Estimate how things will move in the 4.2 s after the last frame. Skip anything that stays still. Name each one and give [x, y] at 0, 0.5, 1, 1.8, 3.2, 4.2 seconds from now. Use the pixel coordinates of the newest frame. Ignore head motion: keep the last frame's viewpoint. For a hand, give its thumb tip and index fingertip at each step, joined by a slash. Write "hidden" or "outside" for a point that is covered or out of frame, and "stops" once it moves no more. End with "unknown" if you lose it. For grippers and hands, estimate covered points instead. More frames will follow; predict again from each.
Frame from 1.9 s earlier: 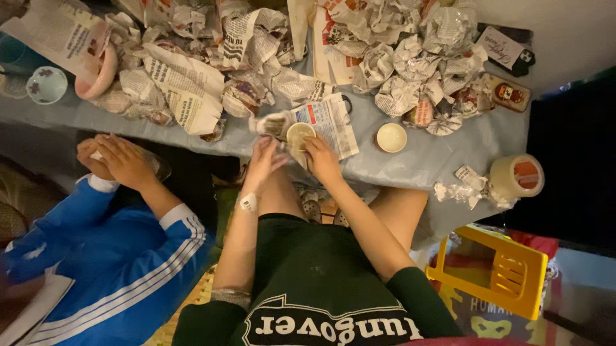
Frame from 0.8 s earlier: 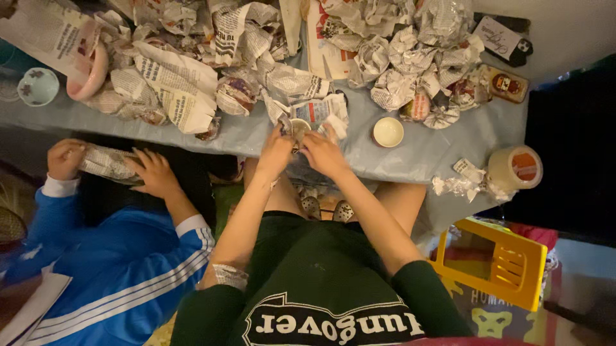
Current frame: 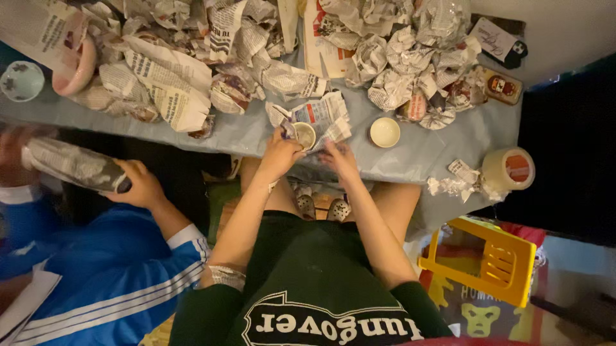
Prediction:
left hand: [305, 155]/[302, 152] [310, 156]/[305, 153] [309, 157]/[306, 149] [305, 156]/[306, 133] [329, 151]/[325, 146] [326, 155]/[325, 146]
right hand: [328, 137]/[331, 137] [314, 137]/[317, 133] [317, 159]/[311, 146] [312, 153]/[312, 135] [347, 165]/[340, 168] [326, 138]/[334, 139]

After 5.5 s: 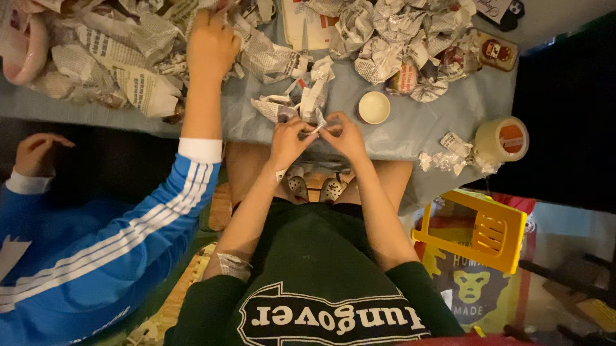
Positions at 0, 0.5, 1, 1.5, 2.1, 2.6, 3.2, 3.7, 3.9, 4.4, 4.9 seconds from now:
newspaper sheet with blue and red print: [300, 104] [313, 109] [317, 114] [311, 110] [311, 110] [318, 114] stops
left hand: [317, 134]/[312, 129] [302, 138]/[302, 134] [303, 139]/[306, 132] [301, 143]/[304, 129] [308, 137]/[312, 128] [302, 138]/[306, 130] [307, 146]/[305, 125] [305, 140]/[310, 131] [302, 137]/[308, 131] [303, 141]/[309, 116] [304, 140]/[310, 131]
right hand: [317, 128]/[328, 115] [314, 143]/[313, 134] [342, 133]/[333, 120] [313, 128]/[314, 122] [315, 118]/[322, 100] [322, 143]/[331, 123] [317, 138]/[313, 127] [336, 146]/[331, 134] [328, 148]/[325, 136] [312, 123]/[314, 115] [335, 138]/[334, 119]

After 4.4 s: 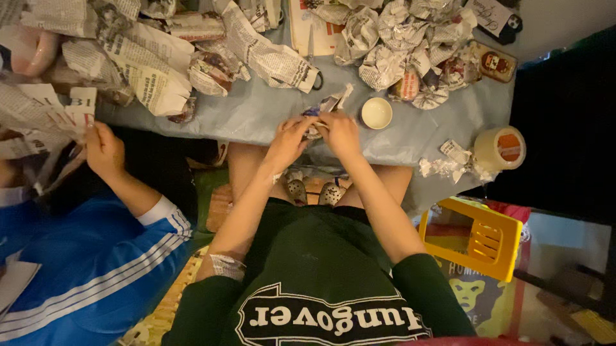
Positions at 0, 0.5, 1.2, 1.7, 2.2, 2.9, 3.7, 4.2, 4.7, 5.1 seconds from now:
newspaper sheet with blue and red print: [320, 117] [322, 117] [327, 118] [326, 119] [326, 119] [317, 122] [322, 130] [318, 136] [317, 140] [288, 126]
left hand: [307, 143]/[314, 119] [308, 142]/[314, 133] [302, 133]/[311, 132] [314, 146]/[314, 121] [317, 140]/[319, 133] [319, 138]/[315, 118] [316, 116]/[314, 110] [310, 129]/[305, 122] [312, 132]/[312, 125] [284, 114]/[288, 108]
right hand: [316, 126]/[319, 118] [339, 140]/[339, 122] [328, 136]/[333, 128] [321, 132]/[326, 133] [340, 115]/[346, 109] [324, 143]/[314, 122] [334, 132]/[333, 116] [324, 124]/[326, 116] [323, 128]/[322, 117] [382, 154]/[382, 153]

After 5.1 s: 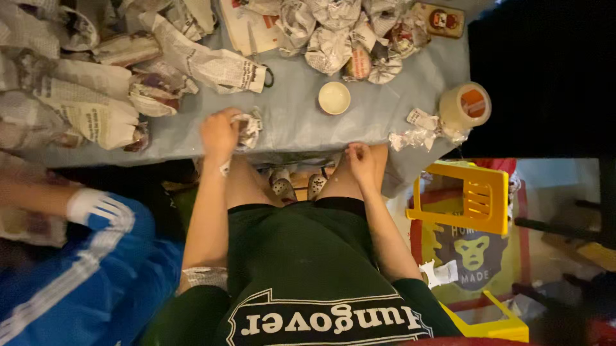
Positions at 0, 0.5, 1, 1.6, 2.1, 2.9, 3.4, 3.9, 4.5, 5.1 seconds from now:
newspaper sheet with blue and red print: [245, 131] [275, 145] [257, 139] [238, 131] [240, 131] [244, 142] [238, 144] [272, 158] [276, 165] [274, 159]
strip of clear tape: hidden hidden hidden hidden hidden outside [223, 74] [290, 132] [278, 143] hidden
left hand: [238, 120]/[240, 113] [260, 141]/[262, 131] [243, 135]/[240, 110] [226, 127]/[221, 111] [226, 130]/[222, 115] [231, 142]/[231, 123] [227, 141]/[231, 126] [258, 153]/[266, 142] [263, 155]/[269, 144] [263, 161]/[268, 147]
right hand: [347, 139]/[347, 137] [288, 132]/[290, 130] [258, 125]/[254, 118] outside outside outside [212, 60]/[217, 53] [295, 137]/[287, 120] [284, 162]/[287, 139] [283, 166]/[299, 128]

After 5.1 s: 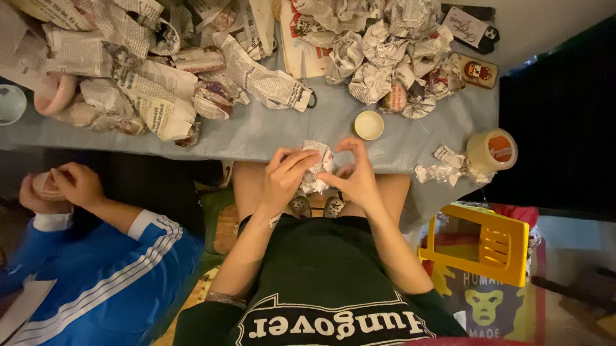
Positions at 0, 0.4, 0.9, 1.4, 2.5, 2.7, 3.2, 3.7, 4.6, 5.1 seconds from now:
newspaper sheet with blue and red print: [317, 167] [320, 166] [320, 161] [322, 162] [396, 141] [437, 95] [435, 72] stops
small cream cup: [369, 125] [369, 125] [369, 125] [369, 125] [369, 125] [369, 125] [369, 125] [358, 117] stops
newspaper piece with bold lettering and blue picture: hidden hidden hidden hidden hidden hidden hidden hidden [331, 2] [312, 117]
left hand: [307, 167]/[316, 155] [309, 160]/[318, 150] [310, 160]/[322, 137] [316, 167]/[327, 142] [334, 153]/[328, 127] [317, 160]/[314, 137] [314, 160]/[315, 138] [312, 147]/[308, 133] outside [305, 103]/[282, 86]
right hand: [322, 175]/[342, 144] [330, 168]/[326, 155] [325, 168]/[329, 143] [329, 165]/[328, 139] [415, 136]/[418, 125] [459, 77]/[461, 71] [450, 61]/[482, 54] [347, 129]/[350, 119] [346, 124]/[361, 111] [345, 121]/[361, 111]

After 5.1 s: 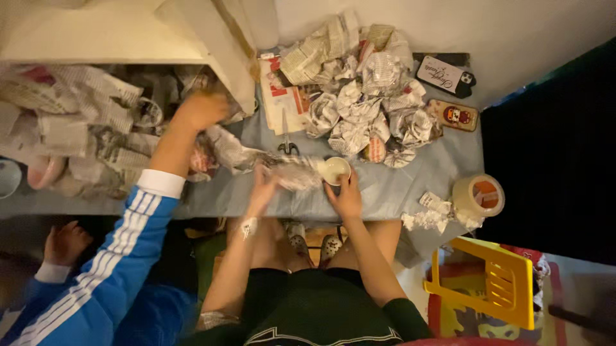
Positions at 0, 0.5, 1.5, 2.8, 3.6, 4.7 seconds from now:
small cream cup: [336, 171] [336, 170] [336, 171] [358, 181] stops
newspaper piece with bold lettering and blue picture: [294, 173] [304, 181] [304, 181] [304, 181] [289, 215] [307, 201]
newspaper piece with fine text: hidden hidden [313, 47] [243, 200] [270, 193] [290, 243]
left hand: [283, 167]/[261, 149] [298, 118]/[295, 103] [315, 48]/[320, 28] [262, 221]/[225, 200] [267, 219]/[252, 193] [261, 209]/[270, 203]
right hand: [324, 180]/[338, 171] [326, 180]/[340, 171] [327, 180]/[340, 170] [316, 196]/[332, 181] [288, 193]/[282, 184] [359, 197]/[353, 192]

